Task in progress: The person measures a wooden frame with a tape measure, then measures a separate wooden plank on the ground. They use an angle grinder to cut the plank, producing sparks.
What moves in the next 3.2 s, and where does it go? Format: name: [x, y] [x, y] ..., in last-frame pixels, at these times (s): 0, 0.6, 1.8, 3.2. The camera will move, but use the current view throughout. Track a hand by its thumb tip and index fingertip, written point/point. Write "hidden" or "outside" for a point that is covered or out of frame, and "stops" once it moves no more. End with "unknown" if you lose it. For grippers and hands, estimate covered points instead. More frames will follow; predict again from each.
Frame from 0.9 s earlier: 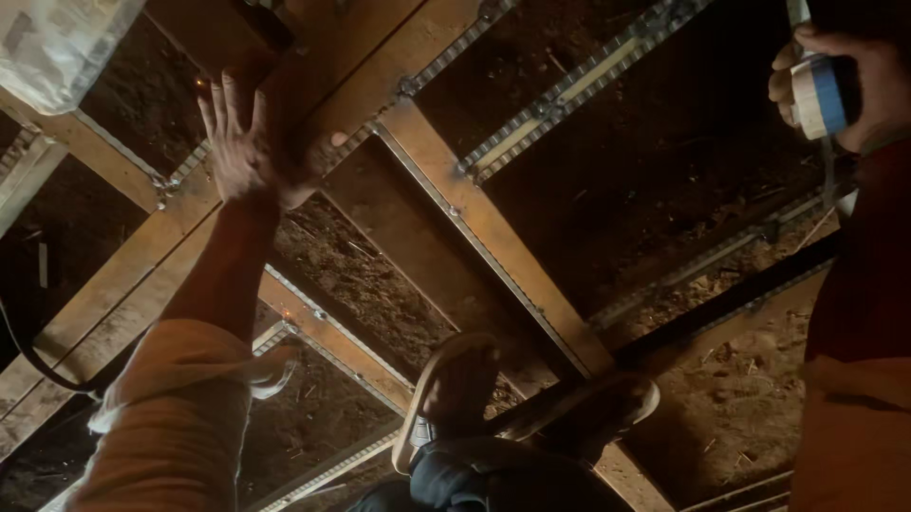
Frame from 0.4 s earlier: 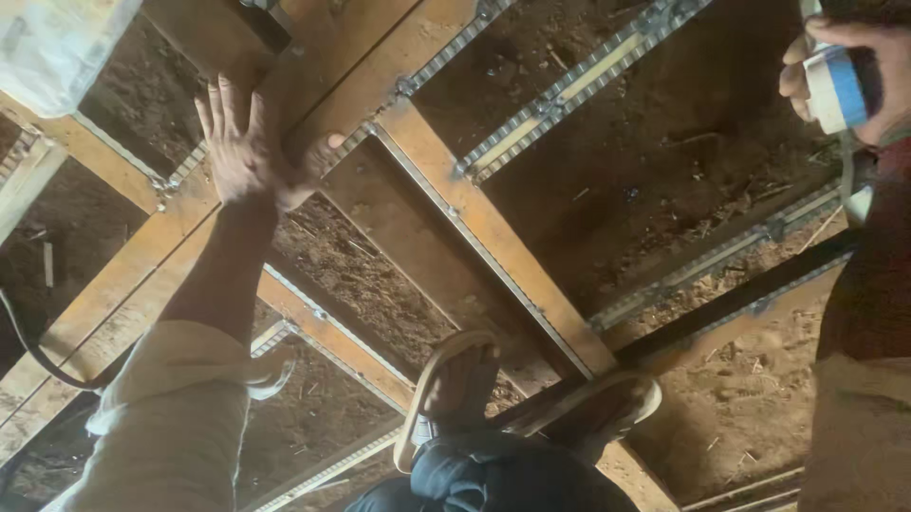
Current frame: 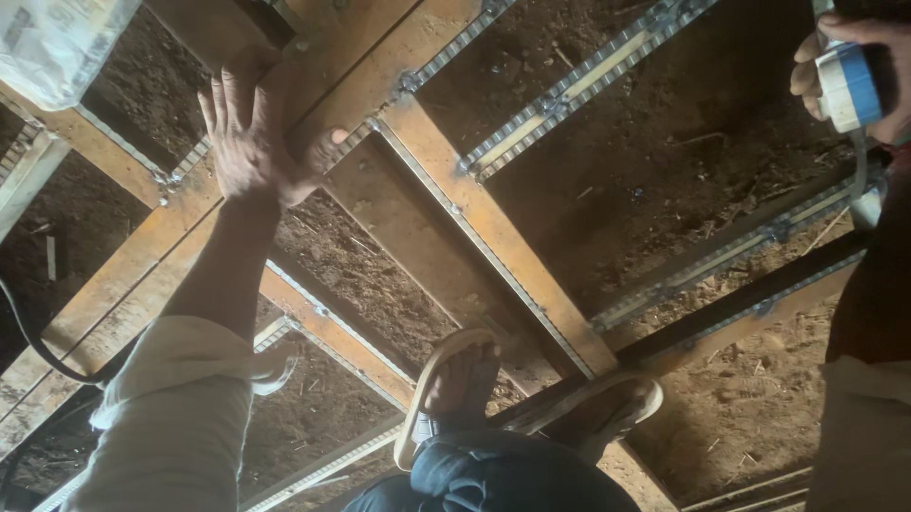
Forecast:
blue and white tape measure: [853, 87] [851, 84] outside outside
left hand: [336, 123]/[291, 51] [344, 127]/[288, 51] outside unknown
right hand: [837, 28]/[814, 63] [831, 28]/[810, 63] outside outside

